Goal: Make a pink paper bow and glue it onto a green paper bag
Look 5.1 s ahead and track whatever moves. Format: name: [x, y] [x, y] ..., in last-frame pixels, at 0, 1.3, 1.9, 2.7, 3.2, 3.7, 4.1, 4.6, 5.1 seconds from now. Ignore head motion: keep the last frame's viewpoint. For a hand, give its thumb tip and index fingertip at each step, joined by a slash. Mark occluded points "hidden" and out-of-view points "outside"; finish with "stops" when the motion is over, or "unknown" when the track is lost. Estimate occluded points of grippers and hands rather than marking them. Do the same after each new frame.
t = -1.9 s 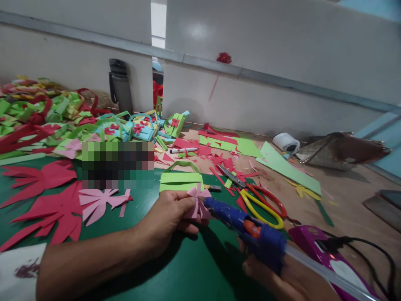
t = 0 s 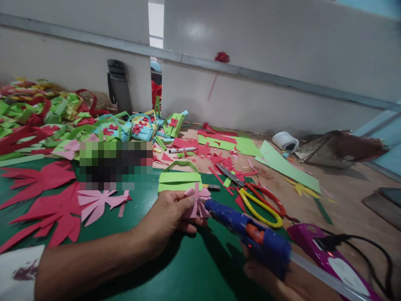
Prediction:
pink paper bow: [197, 200] [198, 200] [199, 201] [202, 206] [206, 214] [206, 217] [206, 218] stops
blue hot glue gun: [255, 235] [254, 238] [257, 234] [262, 212] [266, 212] stops
left hand: [205, 196]/[208, 207] [206, 196]/[209, 208] [205, 198]/[208, 209] [205, 201]/[204, 215] [212, 211]/[218, 220] [214, 210]/[211, 221] [210, 210]/[209, 219] [207, 208]/[205, 223] [206, 209]/[204, 226]
right hand: [243, 256]/[229, 217] [244, 257]/[233, 216] [251, 252]/[239, 208] [258, 218]/[254, 195] [216, 216]/[207, 181] [213, 215]/[205, 184] [211, 218]/[204, 186] [209, 209]/[201, 207] [209, 212]/[203, 211]

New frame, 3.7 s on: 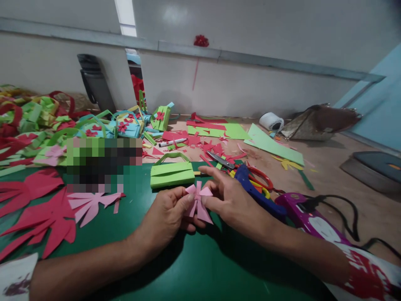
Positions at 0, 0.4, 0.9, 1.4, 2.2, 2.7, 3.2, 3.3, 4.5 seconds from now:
pink paper bow: [199, 200] [198, 201] [197, 201] [196, 202] [196, 205] [195, 206] [193, 206] stops
left hand: [204, 192]/[203, 203] [201, 193]/[202, 202] [199, 192]/[198, 205] [197, 192]/[196, 208] [202, 195]/[197, 207] [200, 194]/[196, 209] [200, 194]/[196, 207] [200, 194]/[196, 206] [202, 196]/[199, 205]
right hand: [205, 197]/[195, 170] [203, 200]/[194, 172] [199, 192]/[193, 191] [200, 194]/[195, 195] stops

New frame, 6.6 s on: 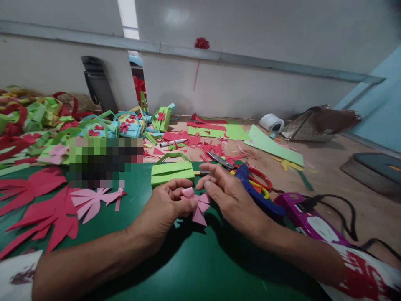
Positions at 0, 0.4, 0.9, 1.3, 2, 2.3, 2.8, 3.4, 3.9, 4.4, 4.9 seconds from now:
left hand: [203, 201]/[192, 185] [203, 206]/[193, 186] [204, 201]/[192, 184] [204, 197]/[190, 182] [205, 198]/[192, 182] [207, 201]/[195, 182] [204, 192]/[192, 182] [206, 199]/[193, 182] [205, 206]/[195, 183] [199, 181]/[195, 183] [207, 201]/[195, 185]
right hand: [203, 182]/[198, 169] [199, 197]/[193, 176] [199, 192]/[194, 172] [196, 194]/[196, 168] [201, 195]/[195, 173] [202, 194]/[197, 173] [202, 196]/[196, 171] [201, 198]/[197, 171] [205, 196]/[198, 172] [205, 193]/[201, 168] [203, 196]/[198, 170]

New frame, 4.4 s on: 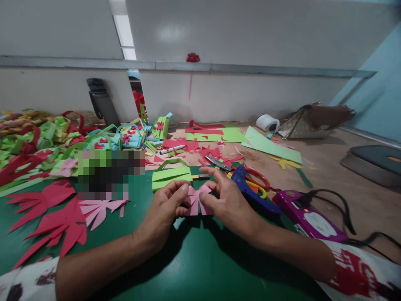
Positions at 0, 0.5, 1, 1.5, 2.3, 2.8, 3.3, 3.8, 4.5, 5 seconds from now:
pink paper bow: [197, 199] [199, 205] [199, 211] [198, 214] [196, 217] [196, 220] [197, 224] [200, 231] stops
green paper bag with handle: [172, 177] [172, 177] [172, 177] [172, 177] [172, 177] [172, 177] [172, 177] [172, 177] [177, 188] [178, 193]
left hand: [194, 184]/[193, 186] [203, 202]/[193, 188] [198, 209]/[191, 189] [199, 211]/[193, 192] [194, 200]/[188, 205] [198, 216]/[188, 217] [200, 219]/[191, 218] [161, 179]/[159, 177] [165, 189]/[161, 173] [165, 192]/[161, 172]
right hand: [202, 195]/[197, 172] [200, 198]/[194, 174] [203, 172]/[197, 173] [198, 206]/[192, 177] [199, 207]/[193, 179] [197, 209]/[190, 179] [202, 178]/[199, 166] [195, 169]/[196, 158] [190, 175]/[193, 154] [193, 179]/[195, 159]

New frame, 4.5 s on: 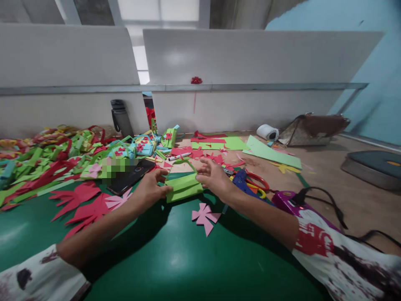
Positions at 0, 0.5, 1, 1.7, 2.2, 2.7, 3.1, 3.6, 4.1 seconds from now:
green paper bag with handle: [184, 187] [185, 191] [186, 186] [180, 207] [179, 203] [180, 204] [179, 207] [178, 209] [189, 209]
left hand: [175, 188]/[171, 175] [176, 189]/[171, 174] [177, 179]/[182, 186] [187, 204]/[195, 201] [177, 196]/[197, 194] [178, 195]/[192, 186] [181, 197]/[194, 190] [176, 197]/[192, 191] [186, 197]/[201, 197]
right hand: [196, 176]/[198, 159] [198, 179]/[199, 163] [200, 172]/[200, 156] [190, 182]/[187, 161] [196, 187]/[193, 164] [191, 204]/[184, 179] [191, 206]/[177, 189] [192, 202]/[180, 185] [211, 221]/[199, 199]

